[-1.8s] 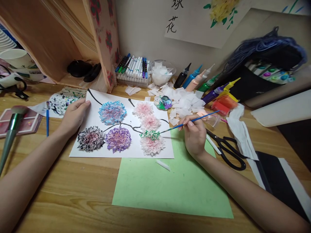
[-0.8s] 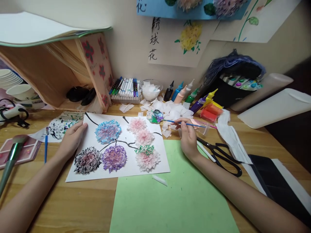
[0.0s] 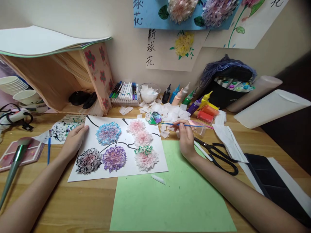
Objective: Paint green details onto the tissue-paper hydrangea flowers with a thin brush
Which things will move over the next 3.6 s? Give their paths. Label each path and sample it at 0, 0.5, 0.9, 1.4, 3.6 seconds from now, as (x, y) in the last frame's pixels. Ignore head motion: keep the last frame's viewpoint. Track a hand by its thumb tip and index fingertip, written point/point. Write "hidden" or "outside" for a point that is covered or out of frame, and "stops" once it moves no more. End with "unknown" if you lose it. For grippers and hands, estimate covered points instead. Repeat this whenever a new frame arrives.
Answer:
thin blue paintbrush: (181, 125) (178, 138) (177, 139) (178, 138) (180, 137)
left hand: (92, 126)/(93, 127) (92, 127)/(93, 127) (91, 127)/(90, 131) (90, 128)/(86, 131) unknown
right hand: (181, 123)/(174, 124) (179, 135)/(177, 139) stops

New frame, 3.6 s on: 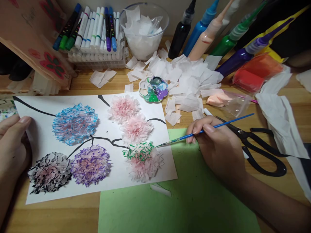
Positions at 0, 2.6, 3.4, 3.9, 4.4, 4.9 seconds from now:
thin blue paintbrush: (204, 131) (195, 134) (200, 109) (208, 113) (200, 135) (199, 135)
right hand: (200, 123)/(195, 135) (197, 127)/(187, 135) (191, 108)/(176, 109) (208, 113)/(194, 112) (203, 127)/(196, 134) (202, 128)/(197, 135)

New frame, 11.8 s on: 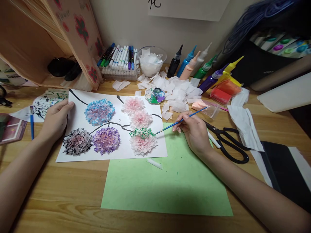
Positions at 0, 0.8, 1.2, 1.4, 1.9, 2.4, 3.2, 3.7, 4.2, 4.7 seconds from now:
thin blue paintbrush: (181, 120) (182, 121) (183, 121) (182, 123) (183, 121) (185, 118) (182, 106) (191, 106) (189, 125) (188, 125)
left hand: (75, 105)/(73, 111) (75, 105)/(70, 112) (74, 105)/(71, 112) (75, 105)/(74, 110) (75, 105)/(73, 111) (74, 104)/(78, 108) (74, 103)/(79, 107) (75, 104)/(80, 107) (74, 105)/(78, 109) (75, 105)/(80, 103)
right hand: (182, 114)/(179, 121) (183, 114)/(180, 121) (183, 115)/(180, 122) (182, 116)/(179, 124) (183, 115)/(180, 122) (188, 112)/(182, 118) (177, 104)/(168, 105) (189, 103)/(182, 104) (188, 122)/(184, 129) (190, 121)/(183, 129)

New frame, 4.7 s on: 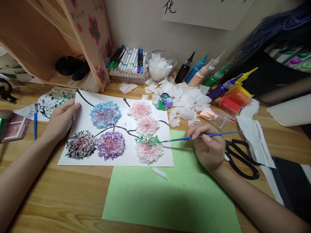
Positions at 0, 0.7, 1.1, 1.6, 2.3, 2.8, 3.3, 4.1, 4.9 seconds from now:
thin blue paintbrush: (200, 137) (201, 135) (201, 135) (199, 135) (196, 134) (196, 133) (191, 130) (193, 116) (193, 116)
right hand: (203, 133)/(195, 140) (201, 132)/(194, 138) (202, 132)/(194, 139) (197, 132)/(191, 139) (194, 131)/(188, 137) (197, 129)/(191, 134) (193, 124)/(187, 132) (191, 117)/(180, 112) (191, 115)/(180, 110)

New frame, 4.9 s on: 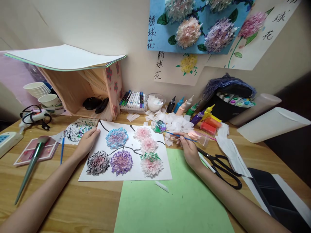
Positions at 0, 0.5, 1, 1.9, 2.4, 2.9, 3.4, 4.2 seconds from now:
thin blue paintbrush: (182, 137) (180, 135) (182, 137) (193, 156) stops
right hand: (180, 136)/(173, 133) (180, 135)/(172, 133) (181, 136)/(174, 134) (192, 153)/(190, 157) (191, 155)/(188, 158) (190, 155)/(187, 158) (191, 153)/(188, 157) (192, 153)/(190, 157)

